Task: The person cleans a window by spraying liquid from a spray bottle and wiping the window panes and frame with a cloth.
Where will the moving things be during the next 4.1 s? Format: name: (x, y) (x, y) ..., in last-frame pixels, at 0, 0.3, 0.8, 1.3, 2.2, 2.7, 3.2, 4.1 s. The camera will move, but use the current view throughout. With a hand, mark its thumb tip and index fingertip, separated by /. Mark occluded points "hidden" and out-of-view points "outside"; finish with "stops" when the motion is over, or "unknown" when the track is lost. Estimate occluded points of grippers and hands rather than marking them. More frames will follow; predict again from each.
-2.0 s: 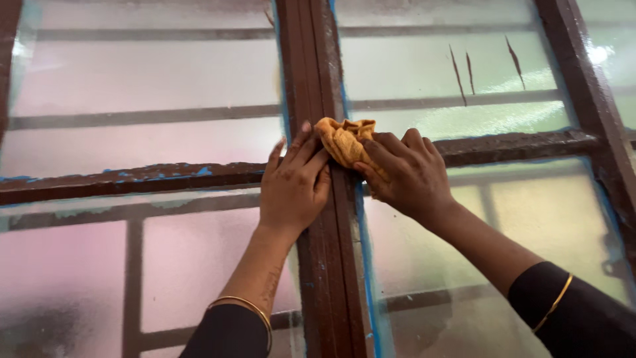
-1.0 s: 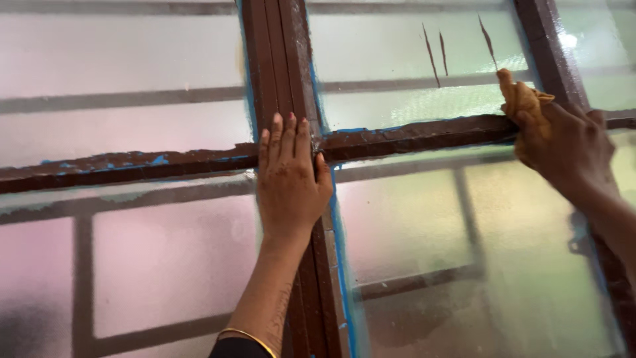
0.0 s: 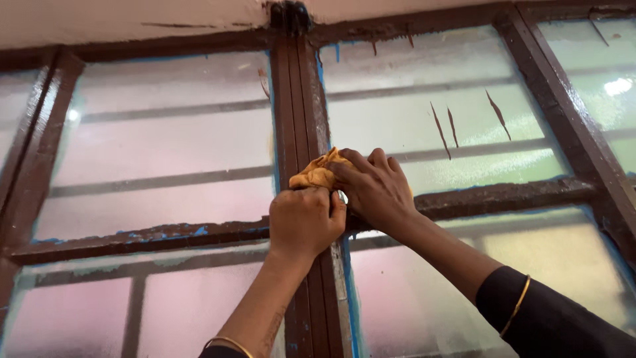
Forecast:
orange cloth: (323, 173) (322, 139) (477, 93) (384, 121) (506, 106) (505, 108) (503, 116) (475, 173)
left hand: (333, 197)/(321, 212) (329, 174)/(318, 151) (333, 181)/(329, 149) (340, 178)/(329, 142) (336, 181)/(329, 149) (354, 172)/(329, 152) (400, 204)/(378, 176) (387, 204)/(378, 177)
right hand: (340, 188)/(333, 165) (339, 150)/(332, 132) (486, 118)/(489, 97) (374, 152)/(371, 127) (512, 145)/(503, 121) (509, 148)/(501, 123) (511, 155)/(502, 131) (491, 208)/(478, 184)

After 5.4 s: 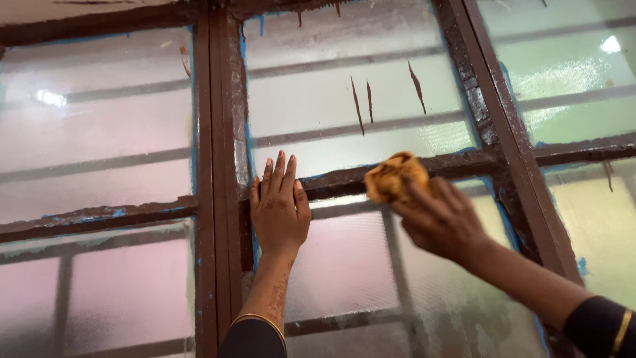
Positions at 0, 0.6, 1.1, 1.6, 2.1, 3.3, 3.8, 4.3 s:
orange cloth: (396, 178) (485, 174) (485, 178) (480, 178) (493, 210) (490, 205) (332, 251) (457, 232)
left hand: (296, 185)/(292, 159) (299, 229)/(281, 195) (298, 254)/(289, 219) (300, 258)/(286, 222) (312, 284)/(288, 242) (295, 281)/(287, 242) stops
right hand: (403, 215)/(398, 202) (476, 210)/(473, 196) (484, 218)/(483, 213) (484, 220)/(472, 198) (494, 261)/(488, 231) (487, 244)/(484, 207) (355, 291)/(326, 259) (450, 272)/(452, 232)

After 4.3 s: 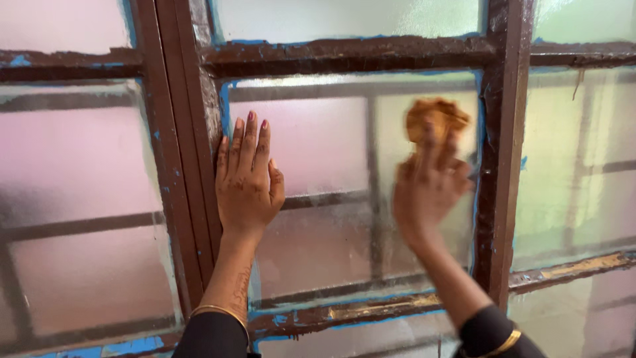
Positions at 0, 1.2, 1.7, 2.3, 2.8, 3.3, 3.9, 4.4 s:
orange cloth: (435, 122) (440, 140) (398, 131) (237, 150) (240, 135) (360, 120) (369, 159) (266, 215)
left hand: (268, 163)/(264, 123) (231, 177)/(216, 135) (212, 192)/(208, 152) (214, 190)/(207, 153) (206, 195)/(205, 152) (210, 197)/(208, 155) (230, 267)/(212, 233) (232, 268)/(212, 235)
right hand: (417, 159)/(432, 121) (431, 172)/(435, 140) (383, 165)/(398, 128) (252, 195)/(229, 159) (266, 164)/(230, 138) (364, 159)/(357, 119) (360, 193)/(362, 158) (282, 236)/(254, 217)

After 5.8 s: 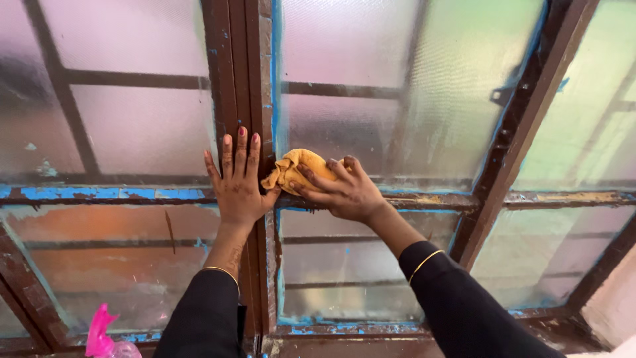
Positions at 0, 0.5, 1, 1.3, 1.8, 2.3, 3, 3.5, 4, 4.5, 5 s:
orange cloth: (300, 172) (357, 186) (425, 177) (426, 174) (431, 172) (436, 141) (493, 111) (354, 100) (487, 75) (332, 58) (481, 75)
left hand: (280, 182)/(256, 137) (272, 172)/(256, 138) (272, 172)/(255, 137) (289, 164)/(290, 130) (370, 143)/(376, 108) (363, 153)/(370, 122) (364, 153)/(365, 122) (350, 143)/(346, 116) stops
right hand: (323, 196)/(291, 186) (381, 203)/(354, 196) (436, 204)/(419, 186) (439, 201)/(423, 177) (439, 199)/(429, 174) (436, 172)/(437, 145) (481, 146)/(496, 112) (374, 135)/(370, 102) (462, 110)/(491, 68) (363, 86)/(344, 49) (471, 114)/(487, 79)

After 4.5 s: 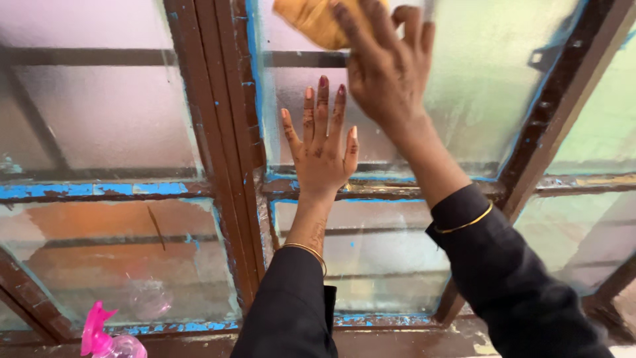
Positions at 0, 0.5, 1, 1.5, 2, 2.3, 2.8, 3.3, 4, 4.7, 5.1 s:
orange cloth: (323, 18) (518, 33) (470, 121) (415, 158) (409, 153) (386, 158) (409, 109) (479, 52) (558, 7) outside (552, 102)
left hand: (352, 128)/(341, 92) (350, 129)/(339, 91) (350, 128)/(339, 89) (351, 127)/(338, 89) (349, 128)/(337, 90) (350, 128)/(337, 90) (350, 128)/(340, 91) (349, 130)/(339, 93) (386, 97)/(394, 55) (505, 41)/outside (506, 44)/outside
right hand: (365, 53)/(337, 5) (501, 84)/(526, 38) (467, 153)/(473, 120) (430, 176)/(411, 161) (425, 172)/(409, 157) (404, 174)/(380, 159) (429, 126)/(407, 101) (504, 88)/(483, 51) (564, 65)/(567, 14) outside (574, 123)/(556, 90)

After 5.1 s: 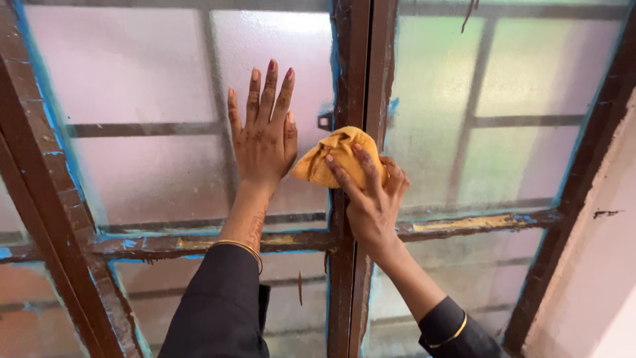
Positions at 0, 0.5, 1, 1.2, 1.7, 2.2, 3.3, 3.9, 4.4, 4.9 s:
orange cloth: (340, 159) (345, 65) (344, 48) (350, 32) (413, 18) (505, 49) (587, 43) outside (438, 64) (492, 76)
left hand: (288, 113)/(289, 72) (287, 113)/(293, 72) (285, 115)/(293, 75) (287, 111)/(294, 62) (362, 47)/outside (409, 71)/(418, 24) (419, 103)/(424, 59) (421, 108)/(423, 61) (426, 123)/(415, 80) (409, 137)/(413, 100)
right hand: (369, 176)/(333, 150) (367, 99)/(344, 73) (363, 85)/(345, 60) (366, 77)/(351, 34) (427, 71)/(428, 15) (514, 94)/(512, 47) (581, 98)/(597, 37) (514, 48)/outside (446, 94)/(443, 58) (499, 106)/(502, 73)

